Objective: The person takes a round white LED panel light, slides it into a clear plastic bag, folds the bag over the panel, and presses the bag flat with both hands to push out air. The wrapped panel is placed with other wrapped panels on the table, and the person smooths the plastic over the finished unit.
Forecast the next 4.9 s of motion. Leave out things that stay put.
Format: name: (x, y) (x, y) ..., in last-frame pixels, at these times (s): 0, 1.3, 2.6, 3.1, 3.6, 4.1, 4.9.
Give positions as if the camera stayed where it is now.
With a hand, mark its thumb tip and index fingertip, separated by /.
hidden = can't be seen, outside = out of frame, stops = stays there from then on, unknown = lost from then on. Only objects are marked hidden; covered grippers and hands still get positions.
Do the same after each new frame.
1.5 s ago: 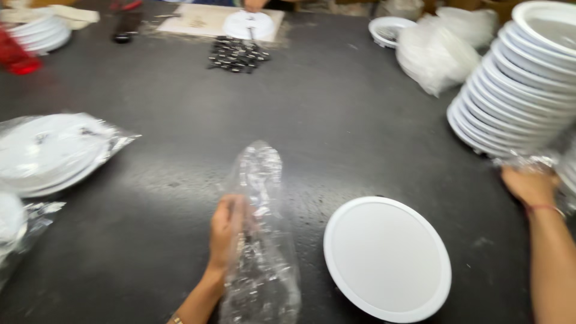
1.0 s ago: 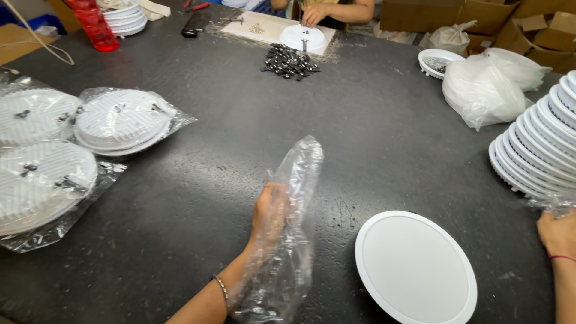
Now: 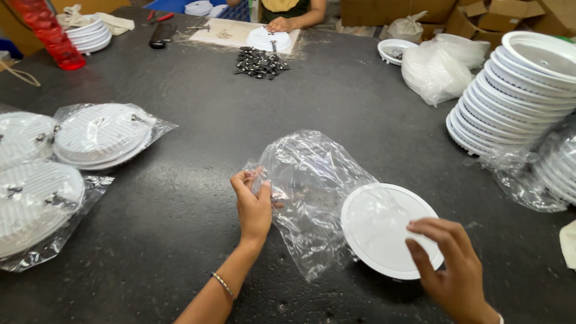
round white LED panel light: (393, 230) (393, 230) (393, 230) (393, 230) (397, 230) (430, 196) (385, 267)
clear plastic bag: (315, 198) (424, 275) (309, 221) (284, 207) (258, 180) (277, 192) (270, 209)
left hand: (266, 181)/(253, 173) (349, 239)/(351, 244) (386, 293)/(369, 217) (345, 261)/(358, 218) (298, 210)/(307, 181) (307, 217)/(315, 209) (318, 230)/(328, 198)
right hand: (407, 242)/(411, 226) (385, 247)/(398, 208) (364, 267)/(370, 216) (364, 269)/(361, 236) (367, 269)/(370, 222) (453, 212)/(455, 206) (425, 216)/(400, 230)

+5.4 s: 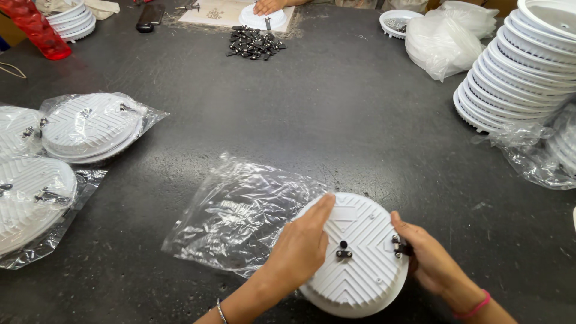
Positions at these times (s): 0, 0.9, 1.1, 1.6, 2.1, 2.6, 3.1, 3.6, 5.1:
round white LED panel light: (351, 253) (321, 251) (324, 240) (322, 258) (331, 221) (314, 230) (331, 221) (320, 216) (318, 190)
clear plastic bag: (245, 216) (269, 203) (278, 196) (280, 223) (314, 201) (312, 218) (325, 217) (328, 219) (316, 190)
left hand: (320, 232)/(328, 196) (331, 252)/(355, 210) (335, 257)/(367, 217) (344, 266)/(376, 221) (361, 274)/(394, 228) (371, 295)/(403, 251) (385, 282)/(403, 242) (354, 254)/(363, 207) (335, 240)/(351, 210)
right hand: (396, 216)/(372, 232) (377, 241)/(353, 240) (380, 240)/(357, 233) (380, 250)/(359, 241) (390, 238)/(375, 228) (380, 246)/(356, 247) (383, 249)/(367, 244) (376, 238)/(361, 238) (426, 211)/(412, 207)

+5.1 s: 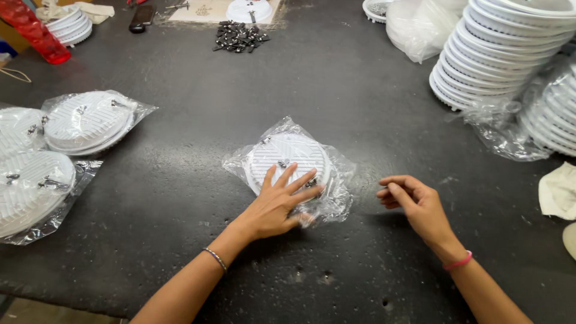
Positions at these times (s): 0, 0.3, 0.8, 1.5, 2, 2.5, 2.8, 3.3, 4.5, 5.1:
round white LED panel light: (287, 169) (290, 171) (314, 164) (339, 203) (344, 212) (344, 215) (332, 219) (319, 223) (334, 234) (331, 232)
clear plastic bag: (290, 171) (293, 174) (320, 148) (342, 182) (348, 193) (350, 201) (348, 216) (335, 226) (338, 233) (335, 232)
left hand: (309, 216)/(322, 188) (297, 214)/(311, 177) (281, 143)/(293, 142) (307, 178)/(318, 161) (331, 202)/(303, 142) (338, 205)/(327, 174) (316, 197)/(317, 190) (324, 201)/(320, 185) (353, 239)/(332, 212) (324, 214)/(323, 212)
right hand: (393, 186)/(382, 184) (383, 189)/(372, 187) (393, 183)/(381, 180) (383, 154)/(366, 150) (381, 183)/(361, 169) (380, 204)/(359, 177) (374, 215)/(355, 179) (356, 223)/(344, 201) (340, 214)/(337, 210) (338, 211)/(333, 207)

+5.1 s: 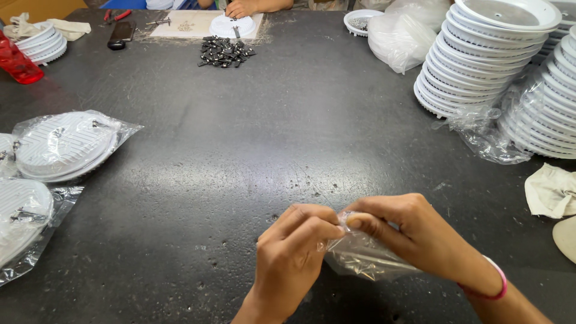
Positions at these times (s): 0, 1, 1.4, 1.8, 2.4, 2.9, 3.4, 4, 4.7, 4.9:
round white LED panel light: (356, 252) (379, 227) (379, 209) (198, 140) outside outside outside stops
clear plastic bag: (360, 252) (376, 224) (378, 208) (201, 138) outside outside outside stops
left hand: (338, 230)/(338, 229) (384, 243)/(349, 181) (365, 216)/(357, 186) (177, 149)/(165, 136) outside outside (289, 190)/(256, 153) (353, 259)/(353, 222) (354, 259)/(358, 224) (358, 257)/(359, 227)
right hand: (352, 227)/(344, 222) (392, 219)/(383, 188) (414, 157)/(409, 145) (397, 177)/(381, 181) (382, 189)/(367, 199) (381, 196)/(363, 207) (372, 205)/(354, 216) (367, 208)/(354, 217) (364, 216)/(357, 218) (363, 217)/(356, 217)

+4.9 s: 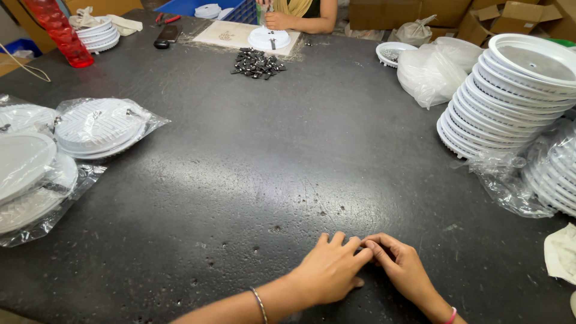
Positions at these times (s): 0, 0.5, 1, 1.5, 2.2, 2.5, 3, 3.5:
clear plastic bag: (497, 173) (497, 173) (497, 173) (497, 173) (454, 180) (421, 189) (365, 220) (373, 222)
crumpled clear plastic bag: (523, 198) (523, 198) (523, 198) (523, 198) (523, 198) (523, 198) (523, 198) (504, 202)
left hand: (359, 285)/(364, 254) (368, 261)/(368, 218) (388, 308)/(397, 258) (374, 267)/(361, 215) (364, 240)/(353, 208) (363, 235)/(342, 196) (344, 228)/(333, 206) (345, 228)/(336, 202)
right hand: (370, 245)/(363, 244) (376, 247)/(377, 227) (356, 279)/(346, 242) (387, 232)/(391, 201) (426, 195)/(428, 184) (410, 215)/(409, 206) (441, 205)/(452, 179) (492, 181)/(521, 168)

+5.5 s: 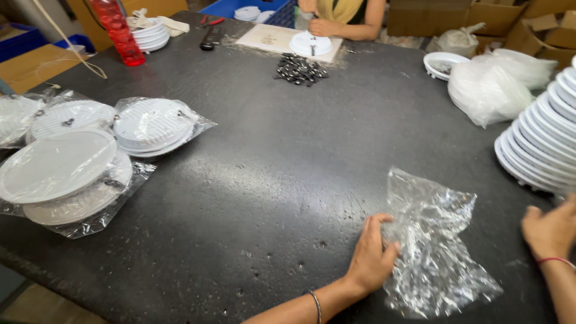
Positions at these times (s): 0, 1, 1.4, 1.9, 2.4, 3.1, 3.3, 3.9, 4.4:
clear plastic bag: (434, 241) (405, 240) (403, 239) (381, 291) (390, 292) (419, 297) (424, 292) (391, 260) (393, 264)
crumpled clear plastic bag: (565, 198) outside stops
left hand: (395, 244)/(389, 219) (373, 228)/(355, 202) (328, 185)/(321, 178) (340, 199)/(343, 212) (349, 201)/(349, 206) outside/(423, 294) (404, 271)/(401, 263) (350, 195)/(340, 196) (334, 186)/(329, 191)
right hand: (517, 194)/(556, 186) (453, 270)/(445, 250) (486, 260)/(475, 248) (466, 270)/(452, 261) (466, 269)/(454, 260) (482, 262)/(472, 252) (483, 262)/(474, 252) (468, 257)/(453, 250) (466, 264)/(456, 262)

